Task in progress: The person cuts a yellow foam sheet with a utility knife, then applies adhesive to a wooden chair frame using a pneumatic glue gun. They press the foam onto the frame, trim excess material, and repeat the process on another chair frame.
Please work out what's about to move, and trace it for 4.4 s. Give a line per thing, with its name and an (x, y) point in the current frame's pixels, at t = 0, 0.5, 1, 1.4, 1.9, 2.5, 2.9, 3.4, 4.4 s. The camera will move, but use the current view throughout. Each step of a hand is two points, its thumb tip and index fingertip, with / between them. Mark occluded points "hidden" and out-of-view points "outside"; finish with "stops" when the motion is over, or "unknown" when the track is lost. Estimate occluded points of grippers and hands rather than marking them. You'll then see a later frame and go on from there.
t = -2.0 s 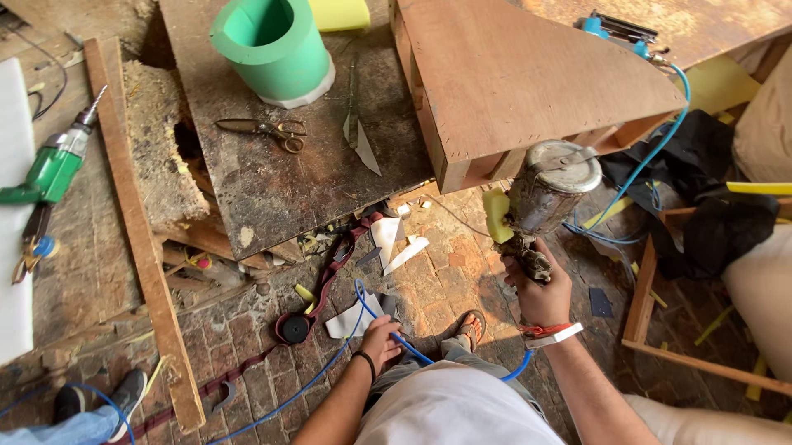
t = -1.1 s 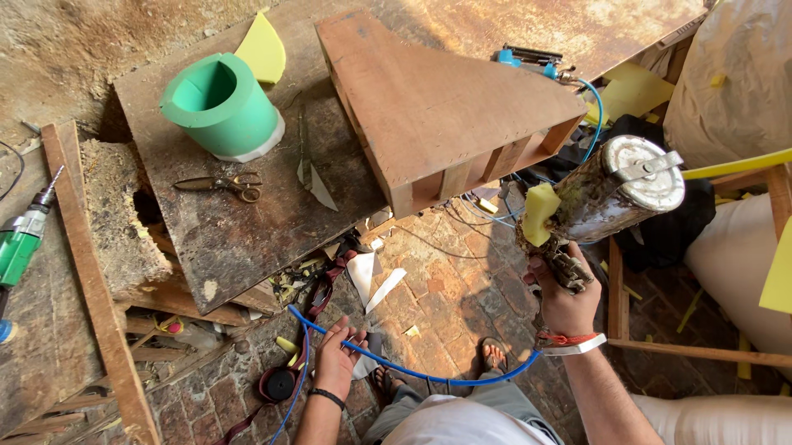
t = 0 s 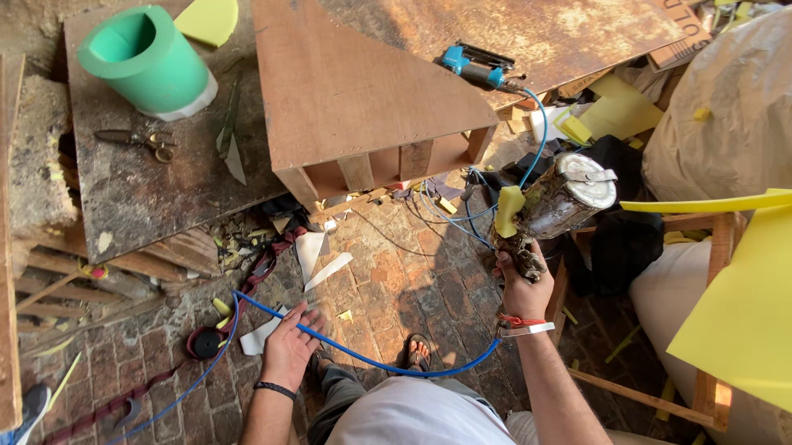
metal glue spray gun: (557, 206) (441, 199) (326, 193) (204, 159) (56, 127) (56, 148) (49, 159) stops
blue air hose of the glue gun: (353, 355) (288, 366) (237, 362) (171, 359) (176, 318) (172, 311) (163, 295) stops
curved wooden chair frame: (359, 99) (359, 99) (359, 99) (359, 99) (359, 99) (359, 99) (359, 99) (359, 99) (333, 130)
left hand: (295, 317)/(305, 304) (241, 342)/(250, 328) (157, 346)/(171, 336) (95, 374)/(118, 369) outside/(18, 329) (3, 345)/(31, 342) outside/(21, 313) (107, 314)/(140, 305) (265, 198)/(267, 201)
right hand: (504, 252)/(512, 238) (402, 257)/(408, 243) (288, 253)/(300, 236) (164, 230)/(197, 207) (23, 170)/(48, 157) (53, 187)/(60, 169) (121, 222)/(126, 216) (275, 337)/(281, 331) outside/(501, 436)

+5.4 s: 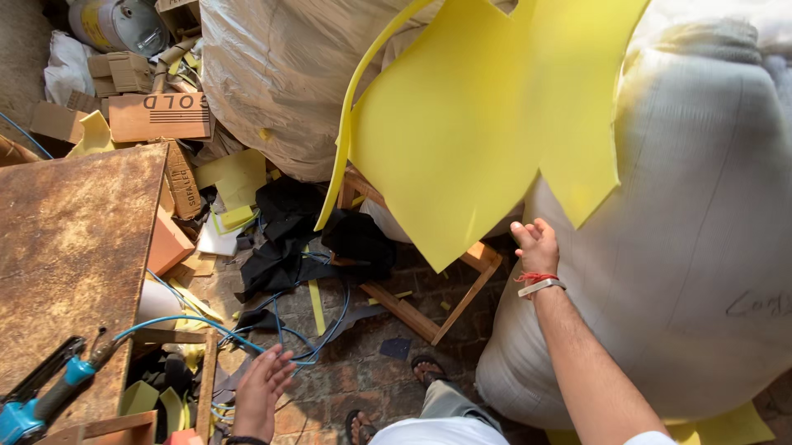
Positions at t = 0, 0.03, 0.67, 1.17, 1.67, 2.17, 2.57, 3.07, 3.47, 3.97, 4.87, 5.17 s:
large yellow foam sheet: (489, 117) (489, 117) (482, 99) (435, 208) (406, 247) (383, 277) (310, 335) (246, 440) outside outside outside outside
long yellow foam strip: (353, 87) (353, 87) (353, 70) (316, 115) (253, 167) (198, 212) (158, 245) (213, 267) (314, 353) (275, 258) (233, 229) (233, 229)
left hand: (269, 356)/(280, 349) (273, 356)/(283, 350) (298, 406)/(304, 402) outside/(324, 442) outside (234, 407)/(236, 395) (193, 356)/(173, 343) (247, 427)/(247, 397) outside outside outside outside
right hand: (516, 223)/(535, 221) (524, 209)/(547, 209) (479, 141)/(471, 150) (378, 336)/(371, 323) unknown

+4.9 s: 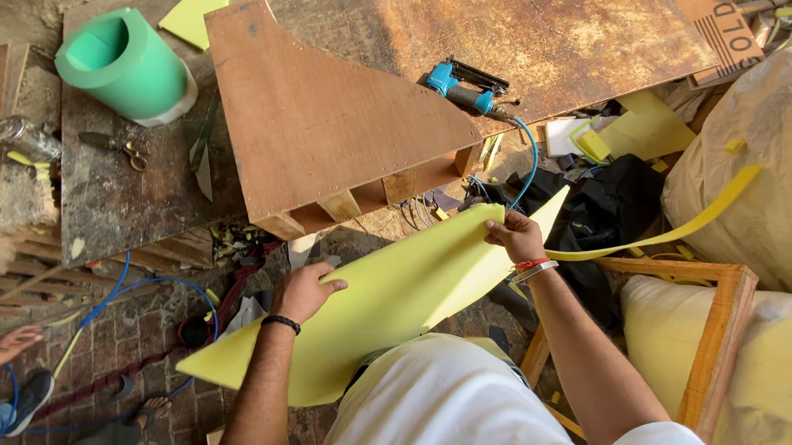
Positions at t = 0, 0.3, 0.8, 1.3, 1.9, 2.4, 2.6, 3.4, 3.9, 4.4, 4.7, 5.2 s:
large yellow foam sheet: (377, 297) (397, 248) (426, 199) (430, 201) (422, 211) (422, 207) (421, 204) (400, 207) (395, 200) (425, 188) (414, 195) (410, 201)
left hand: (348, 283)/(334, 271) (358, 245)/(343, 238) (376, 206)/(354, 204) (375, 212)/(353, 213) (376, 212)/(354, 213) (375, 208)/(354, 209) (374, 207)/(353, 208) (372, 203)/(354, 206) (303, 249)/(277, 241) (272, 236)/(243, 225) (269, 240)/(246, 225) (268, 238)/(253, 221)
right hand: (488, 220)/(486, 215) (489, 197)/(495, 188) (490, 166)/(494, 164) (491, 168)/(495, 164) (491, 165)/(496, 163) (490, 159)/(497, 156) (494, 158)/(511, 150) (431, 191)/(424, 190) (395, 195)/(388, 190) (359, 203)/(355, 203) (342, 214)/(342, 216) (302, 235)/(302, 231)

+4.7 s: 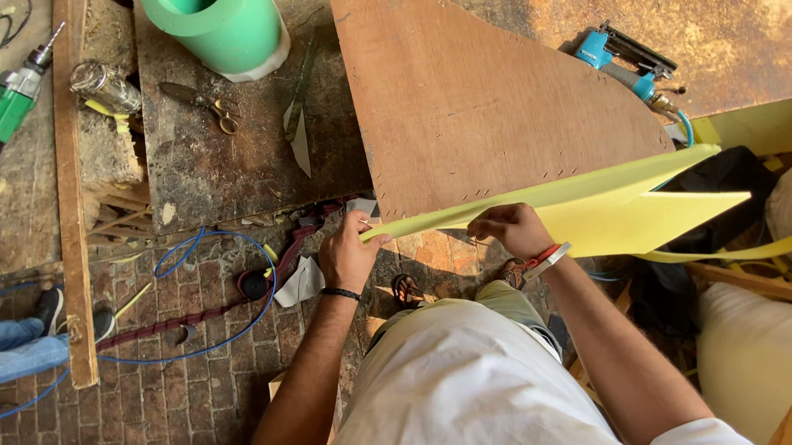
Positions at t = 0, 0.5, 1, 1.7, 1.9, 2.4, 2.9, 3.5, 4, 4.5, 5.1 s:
large yellow foam sheet: (575, 210) (570, 217) (563, 217) (585, 209) (569, 208) (575, 193) (568, 196) (576, 181) (572, 189) (507, 206) (452, 197)
long metal cutting blade: (301, 84) (301, 84) (301, 84) (301, 84) (301, 84) (301, 84) (301, 84) (301, 84) (301, 84) (301, 84) (283, 74)
left hand: (388, 236)/(364, 218) (387, 234)/(371, 214) (406, 194)/(383, 154) (399, 203)/(377, 159) (392, 205)/(371, 163) (567, 205)/(559, 146) (546, 190)/(542, 152) (524, 194)/(519, 132) (365, 214)/(354, 185) (320, 221)/(300, 199) (287, 139)/(285, 136)
right hand: (476, 218)/(472, 218) (423, 234)/(420, 228) (394, 262)/(385, 239) (565, 199)/(567, 194) (607, 187)/(608, 185) (614, 194)/(607, 187) (595, 196)/(587, 190) (547, 215)/(542, 203) (439, 241)/(423, 222) (362, 218)/(352, 202) (382, 186)/(380, 112)

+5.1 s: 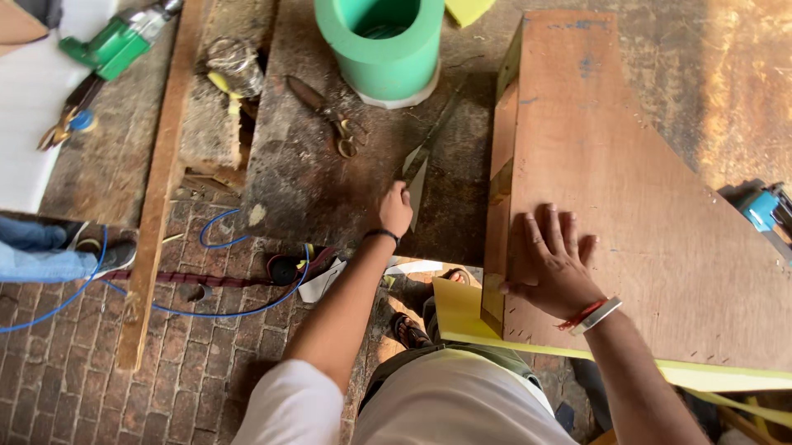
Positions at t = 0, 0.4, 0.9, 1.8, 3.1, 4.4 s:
large yellow foam sheet: (594, 358) (594, 358) (594, 358) (661, 433) (667, 434) (670, 438)
long metal cutting blade: (433, 133) (439, 137) (496, 258) (513, 411) (496, 358) outside
small rectangular yellow foam offcut: hidden hidden hidden hidden (474, 305) (408, 295)
left hand: (407, 194)/(403, 187) (414, 193)/(412, 183) (460, 381)/(462, 371) (467, 361)/(468, 344) (461, 324)/(462, 311) (367, 308)/(363, 305)
right hand: (503, 293)/(527, 217) (502, 297)/(527, 220) (461, 373)/(467, 351) outside (508, 397)/(511, 394) outside

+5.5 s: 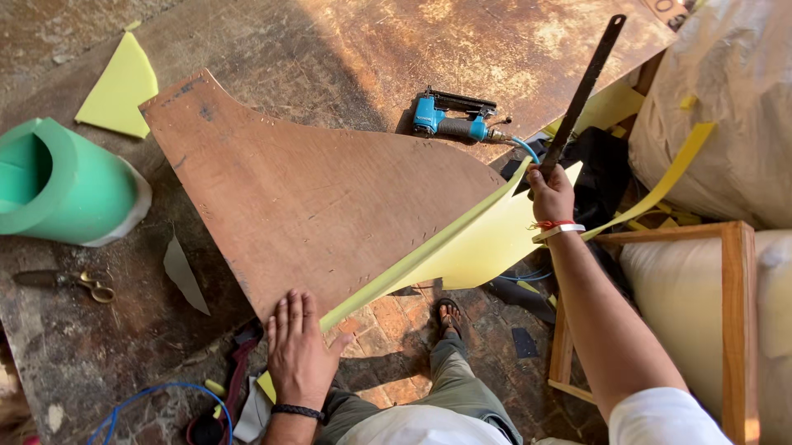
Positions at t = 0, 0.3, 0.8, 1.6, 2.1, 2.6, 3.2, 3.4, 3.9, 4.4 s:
large yellow foam sheet: (464, 247) (472, 226) (500, 206) (447, 301) (275, 293) (166, 429) outside outside outside outside
curved wooden chair frame: (309, 198) (312, 193) (313, 205) (126, 202) stops
long metal cutting blade: (582, 96) (444, 111) (424, 106) outside (231, 117) (167, 333) (178, 112) (3, 198) outside outside
left hand: (343, 332)/(303, 292) (312, 318)/(293, 293) (271, 336)/(254, 310) (278, 363)/(155, 355) (335, 356)/(198, 364) outside outside outside outside outside
right hand: (528, 169)/(525, 166) (477, 164)/(467, 153) (472, 175)/(465, 183) (209, 103)/(218, 98) (358, 201)/(344, 206) (244, 425)/(211, 426) (280, 196)/(266, 181) (215, 235)/(188, 228) (71, 240)/(31, 255) (40, 210)/outside

